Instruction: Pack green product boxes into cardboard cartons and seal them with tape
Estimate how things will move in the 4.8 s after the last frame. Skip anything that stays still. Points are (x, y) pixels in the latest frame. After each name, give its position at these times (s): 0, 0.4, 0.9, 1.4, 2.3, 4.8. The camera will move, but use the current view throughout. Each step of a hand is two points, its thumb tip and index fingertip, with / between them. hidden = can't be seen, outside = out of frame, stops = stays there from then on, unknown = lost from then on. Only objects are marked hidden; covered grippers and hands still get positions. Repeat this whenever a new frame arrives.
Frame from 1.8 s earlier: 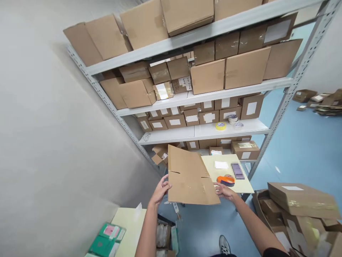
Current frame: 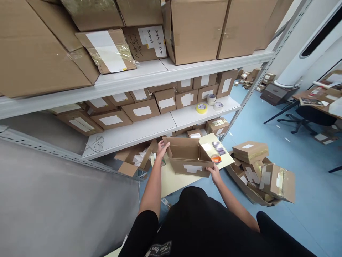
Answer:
brown cardboard carton: (189, 157) (186, 156) (184, 158) (185, 158) (185, 160) (186, 166)
orange and blue tape dispenser: (216, 159) (216, 159) (216, 159) (216, 159) (216, 159) (232, 152)
left hand: (168, 143)/(163, 141) (173, 152)/(165, 147) (172, 154)/(166, 150) (170, 155)/(167, 150) unknown
right hand: (207, 167)/(206, 161) (200, 163)/(203, 151) (201, 161)/(200, 154) (201, 160)/(200, 153) (200, 157)/(203, 152) (237, 155)/(236, 152)

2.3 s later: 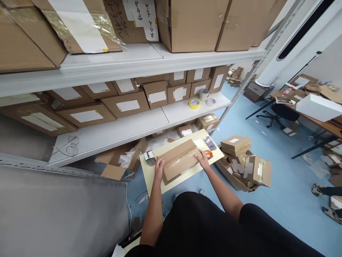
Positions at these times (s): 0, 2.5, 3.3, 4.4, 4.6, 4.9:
brown cardboard carton: (180, 159) (180, 165) (187, 165) (185, 168) stops
orange and blue tape dispenser: (208, 154) (230, 147) (210, 152) (199, 163) stops
right hand: (195, 155)/(197, 149) (230, 151)/(228, 148) (211, 159)/(208, 153) (199, 172)/(199, 165) stops

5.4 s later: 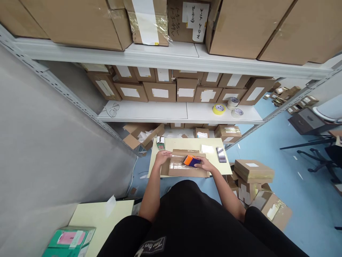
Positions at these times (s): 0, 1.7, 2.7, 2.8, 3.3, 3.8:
orange and blue tape dispenser: (192, 161) (185, 163) (184, 163) (184, 162) (182, 162) (219, 166)
left hand: (172, 155)/(172, 154) (166, 162)/(166, 160) unknown
right hand: (194, 165)/(192, 160) (184, 163)/(191, 163) (183, 163)/(190, 162) (183, 163)/(190, 162) (180, 163)/(188, 161) (216, 166)/(223, 165)

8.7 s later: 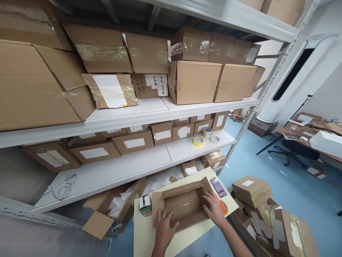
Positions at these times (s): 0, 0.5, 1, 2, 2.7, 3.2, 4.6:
brown cardboard carton: (183, 204) (188, 204) (199, 220) hidden hidden hidden (233, 249)
left hand: (175, 224)/(173, 212) (175, 224)/(175, 223) unknown
right hand: (206, 207)/(203, 197) (211, 220)/(202, 203) (211, 217)/(205, 202) unknown

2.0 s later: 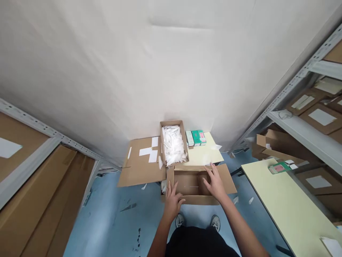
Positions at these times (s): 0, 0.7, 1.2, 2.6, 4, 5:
brown cardboard carton: (194, 184) (177, 180) (178, 181) outside (324, 189) (324, 189)
green product box: (282, 167) (282, 167) (282, 167) (282, 167) (276, 159) (297, 185)
bunch of white packing paper: hidden hidden (175, 146) (297, 203) stops
left hand: (182, 199)/(181, 201) (169, 197)/(169, 197) (171, 197)/(170, 197) (282, 219)/(279, 217) (284, 156)/(282, 151) (300, 166)/(300, 164)
right hand: (205, 178)/(204, 167) (168, 156)/(169, 146) (171, 145)/(172, 147) (341, 237)/outside (295, 157)/(289, 156) (327, 193)/(328, 196)

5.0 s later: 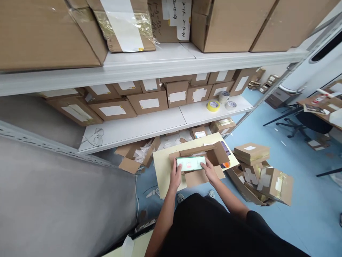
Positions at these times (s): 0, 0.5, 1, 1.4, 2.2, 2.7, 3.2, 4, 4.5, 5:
brown cardboard carton: (197, 163) (197, 163) (200, 159) (200, 160) (212, 158) (225, 182) outside outside outside outside
green product box: (191, 163) (199, 162) stops
left hand: (179, 164)/(174, 157) (188, 161)/(188, 155) (183, 156)/(184, 146) (182, 154)/(183, 147) (193, 173)/(192, 174) (209, 209)/(209, 213) outside outside outside outside
right hand: (201, 161)/(200, 155) (211, 158)/(213, 151) (213, 169)/(214, 158) (212, 169)/(213, 157) (224, 169)/(222, 158) (236, 176)/(232, 163) outside outside outside outside

